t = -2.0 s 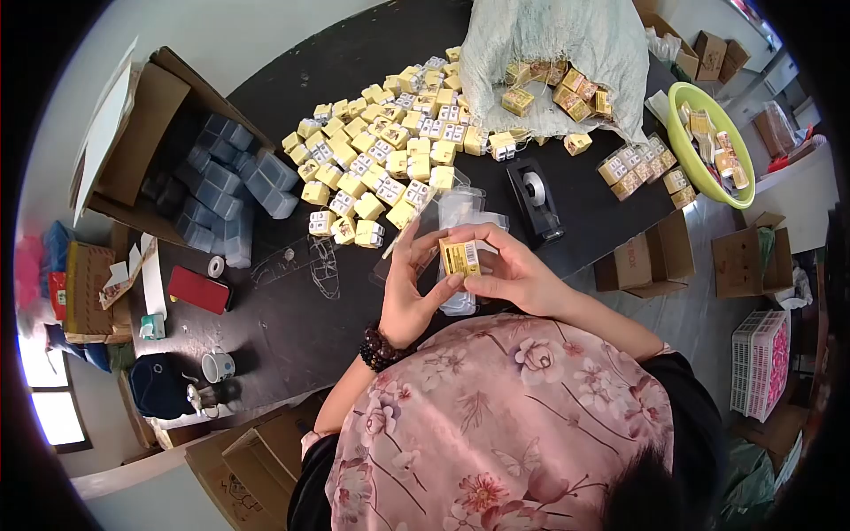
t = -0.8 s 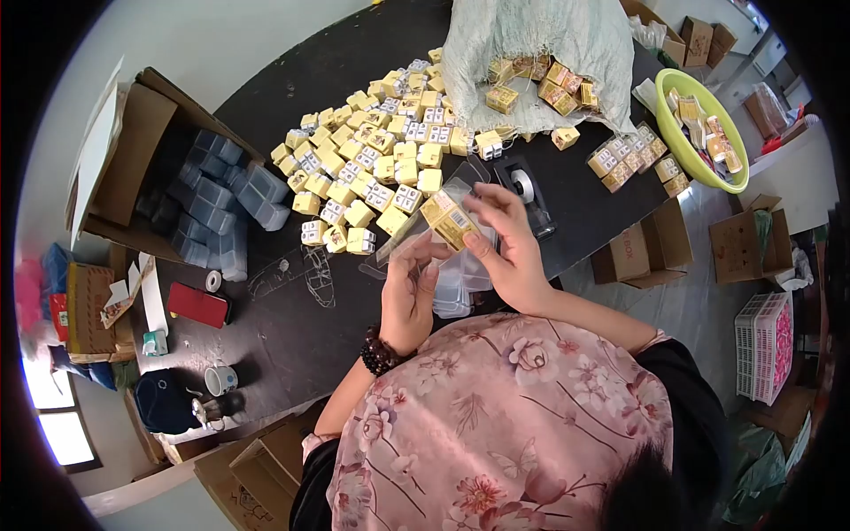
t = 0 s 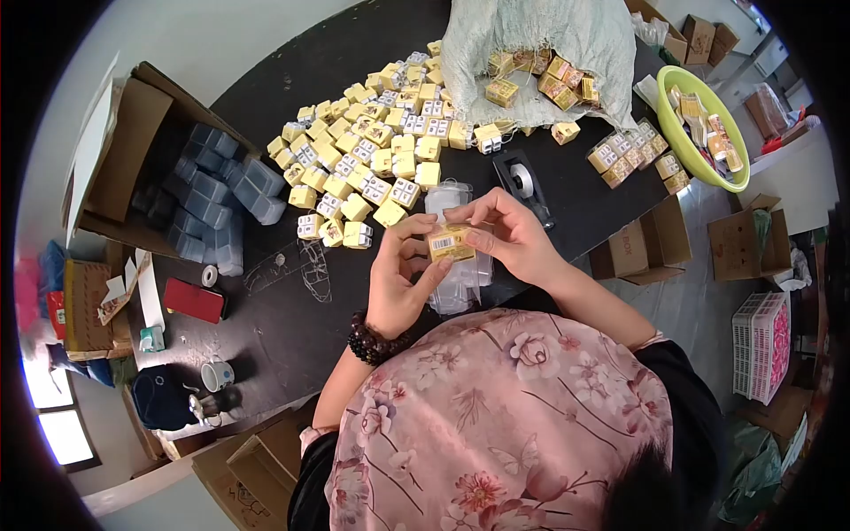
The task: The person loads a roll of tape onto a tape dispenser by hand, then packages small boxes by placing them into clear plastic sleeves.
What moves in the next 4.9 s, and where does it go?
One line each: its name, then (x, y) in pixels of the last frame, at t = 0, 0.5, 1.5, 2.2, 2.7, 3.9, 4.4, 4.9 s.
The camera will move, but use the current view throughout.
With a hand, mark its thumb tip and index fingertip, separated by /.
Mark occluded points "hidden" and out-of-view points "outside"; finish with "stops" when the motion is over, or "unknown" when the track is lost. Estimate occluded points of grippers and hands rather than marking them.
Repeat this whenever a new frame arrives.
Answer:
yellow printed barcode box: (452, 244) (461, 246) (422, 315) (459, 236) (459, 250) (496, 300) (509, 305) (521, 277)
clear plastic sleeve: (452, 262) (456, 254) (442, 298) (468, 219) (471, 229) (496, 281) (511, 287) (524, 259)
yellow keychain cube: (564, 131) (564, 131) (561, 143) (476, 208) (482, 221) (504, 262) (526, 273) (535, 246)
left hand: (451, 265)/(436, 227) (457, 264)/(434, 218) (422, 336)/(436, 290) (467, 242)/(448, 185) (481, 261)/(454, 205) (503, 283)/(504, 242) (512, 258)/(522, 250) (519, 216)/(533, 223)
right hand: (470, 237)/(462, 222) (473, 233)/(463, 224) (563, 142)/(554, 137) (499, 224)/(488, 186) (512, 223)/(512, 215) (503, 265)/(512, 254) (527, 266)/(515, 258) (549, 216)/(543, 220)

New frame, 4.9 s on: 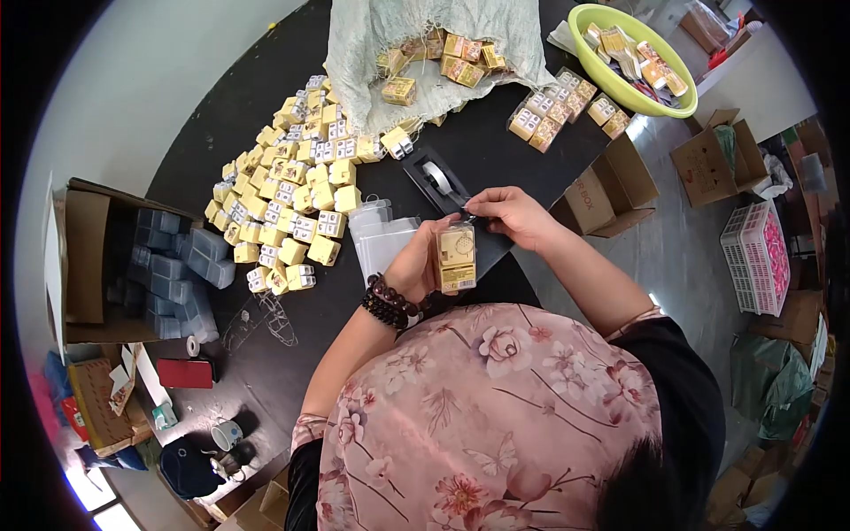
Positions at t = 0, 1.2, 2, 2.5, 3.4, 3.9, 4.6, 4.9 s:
yellow printed barcode box: (458, 277) (464, 281) (446, 253) (452, 262) (585, 176) (604, 130) (598, 134) (594, 137)
clear plastic sleeve: (457, 259) (458, 263) (433, 238) (439, 249) (584, 165) (607, 124) (597, 129) (593, 131)
yellow keychain cube: (456, 247) (455, 251) (424, 226) (429, 238) (571, 154) (599, 118) (589, 124) (585, 126)
clear plastic sleeve: hidden hidden hidden hidden hidden (393, 298) (374, 261) (346, 283)
left hand: (436, 218)/(459, 217) (437, 225)/(455, 213) (393, 210)/(435, 208) (402, 226)/(444, 219) (384, 237)/(347, 215) (356, 267)/(343, 256) (358, 312)/(320, 300) (341, 337)/(326, 341)
right hand: (471, 206)/(468, 211) (471, 241)/(481, 248) (481, 237)/(480, 242) (460, 267)/(488, 265) (564, 185)/(588, 163) (593, 144)/(597, 129) (386, 268)/(389, 279) (343, 305)/(335, 300)

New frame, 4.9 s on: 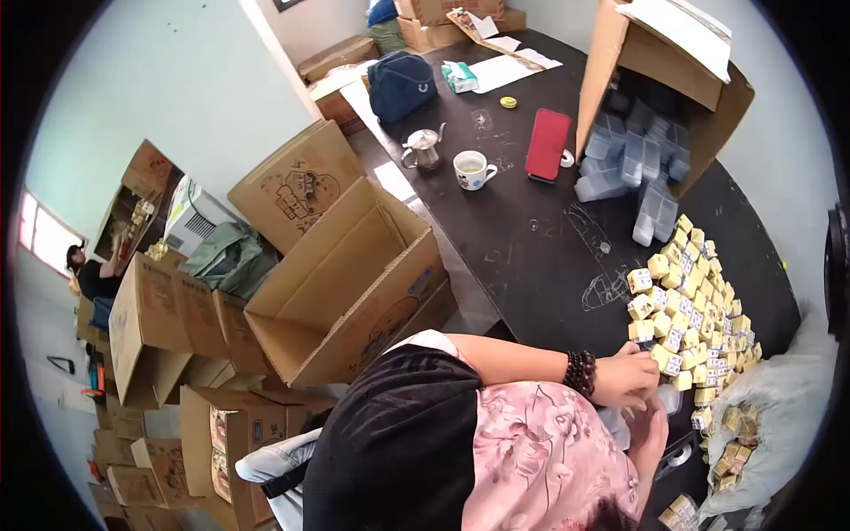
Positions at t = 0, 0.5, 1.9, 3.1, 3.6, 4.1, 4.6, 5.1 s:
clear plastic sleeve: (653, 401) (624, 389) (669, 397) (655, 414) (642, 421) (636, 420) (605, 395) (635, 364)
yellow printed barcode box: hidden hidden (695, 440) (684, 426) (672, 433) (665, 433) (638, 388) (649, 380)
yellow keychain cube: (682, 381) (682, 381) (682, 381) (682, 381) (682, 381) (682, 381) (685, 377) (696, 413)
left hand: (636, 409)/(637, 397) (618, 416)/(625, 406) (666, 419)/(686, 397) (665, 417)/(687, 398) (665, 434)/(688, 411) (654, 430)/(682, 419) (641, 382)/(652, 380) (645, 396)/(664, 368)
right hand: (654, 412)/(649, 395) (616, 425)/(622, 406) (690, 446)/(707, 434) (677, 441)/(693, 429) (677, 441)/(678, 439) (672, 442)/(675, 431) (682, 377)/(695, 380) (715, 430)/(716, 409)

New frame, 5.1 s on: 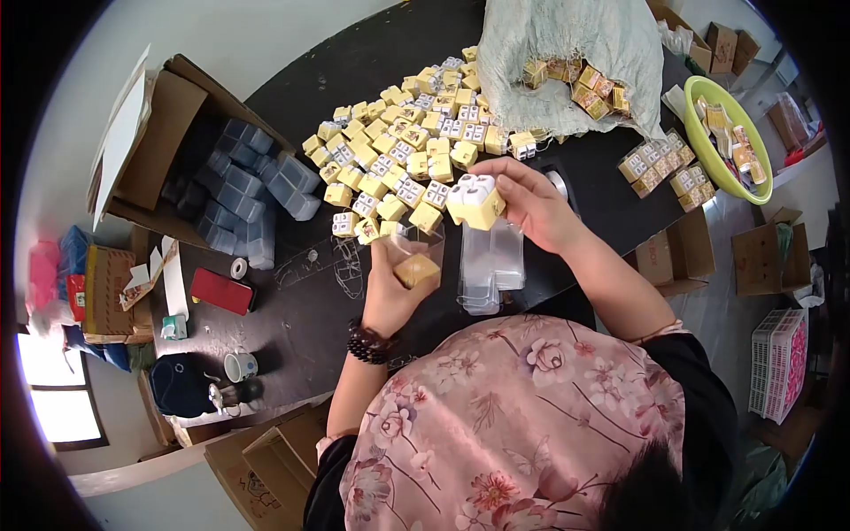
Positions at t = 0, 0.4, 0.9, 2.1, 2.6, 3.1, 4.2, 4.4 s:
clear plastic sleeve: (417, 259) (454, 252) (464, 268) (499, 286) (542, 275) (568, 262) stops
yellow printed barcode box: (416, 271) (445, 268) (456, 282) (501, 309) (538, 295) (565, 278) (569, 280) (571, 276)
yellow keychain cube: (475, 200) (458, 247) (468, 263) (496, 274) (540, 263) (567, 250) stops
left hand: (435, 276)/(408, 247) (460, 265)/(438, 219) (486, 287)/(457, 229) (497, 295)/(492, 248) (526, 235)/(547, 236) (555, 218)/(569, 232) (545, 217)/(562, 223) (551, 216)/(572, 231)
right hand: (500, 179)/(472, 173) (479, 241)/(478, 222) (490, 255)/(484, 245) (498, 261)/(490, 254) (583, 222)/(584, 217) (583, 242)/(582, 245) (586, 231)/(589, 241) (579, 222)/(577, 225)

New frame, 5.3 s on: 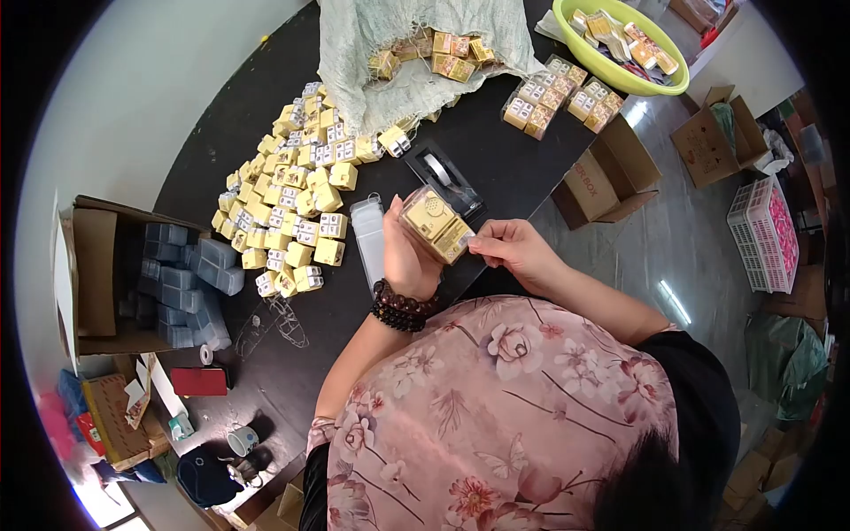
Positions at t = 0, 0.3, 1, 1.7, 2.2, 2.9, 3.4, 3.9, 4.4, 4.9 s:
clear plastic sleeve: (437, 226) (435, 232) (577, 127) (570, 130) stops
yellow printed barcode box: (452, 242) (448, 246) (585, 135) stops
yellow keychain cube: (428, 214) (423, 220) (572, 122) (561, 123) stops
clear plastic sleeve: hidden hidden (392, 275) (390, 279) (396, 284) (431, 301) (398, 272) (339, 237) (343, 242) (347, 254)
yellow printed barcode box: hidden hidden (449, 67) (449, 67) (449, 67) (444, 65) (453, 65) (382, 210) (362, 242) (376, 232)
left hand: (389, 200)/(433, 192) (394, 207)/(438, 202) (379, 267)/(337, 246) (391, 280)/(341, 244) (390, 300)/(379, 295) (397, 334)/(409, 324) (353, 321)/(358, 287) (354, 277)/(313, 235) (333, 279)/(310, 242) (344, 287)/(336, 259)
right hand: (470, 243)/(475, 249) (465, 250)/(480, 253) (576, 142)/(592, 122) (406, 266)/(407, 267) (408, 308)/(392, 292) (436, 82)/(437, 64) (461, 79)/(450, 63) (388, 204)/(373, 180) (361, 267)/(349, 213) (374, 240)/(355, 207)

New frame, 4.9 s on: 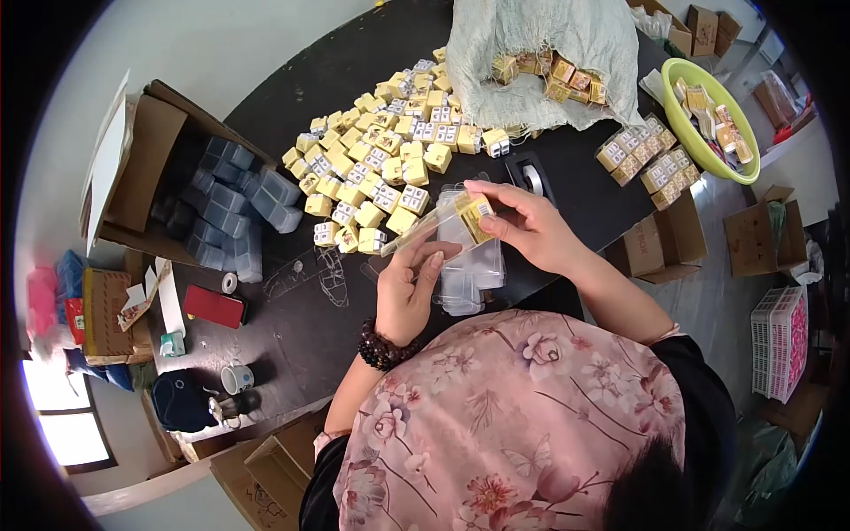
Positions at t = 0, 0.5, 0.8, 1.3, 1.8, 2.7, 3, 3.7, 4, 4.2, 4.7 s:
clear plastic sleeve: (432, 230) (434, 221) (457, 240) (449, 279) (448, 273) (395, 258) (391, 242) (421, 229) (410, 228) (413, 234) (439, 253)
yellow printed barcode box: (475, 218) (453, 212) (465, 215) (445, 264) (446, 263) (369, 266) (390, 253) (413, 244) (408, 247) (410, 254) (433, 272)
yellow keychain cube: (437, 157) (437, 157) (437, 157) (437, 157) (437, 157) (439, 149) (462, 176) (420, 218) (404, 221) (408, 227) (436, 246)
left hand: (435, 258)/(433, 229) (439, 260)/(437, 234) (432, 320)/(445, 310) (441, 285)/(435, 239) (443, 281)/(409, 245) (352, 265)/(369, 241) (361, 253)/(379, 230) (427, 249)/(389, 213) (430, 245)/(376, 212) (443, 254)/(390, 211) (458, 287)/(428, 222)
right hand: (482, 224)/(471, 188) (468, 229)/(463, 199) (482, 225)/(486, 195) (461, 260)/(447, 240) (446, 248)/(442, 243) (438, 153)/(435, 141) (474, 162)/(451, 163) (440, 228)/(426, 189) (449, 229)/(430, 204) (452, 234)/(437, 213) (453, 232)/(443, 221)

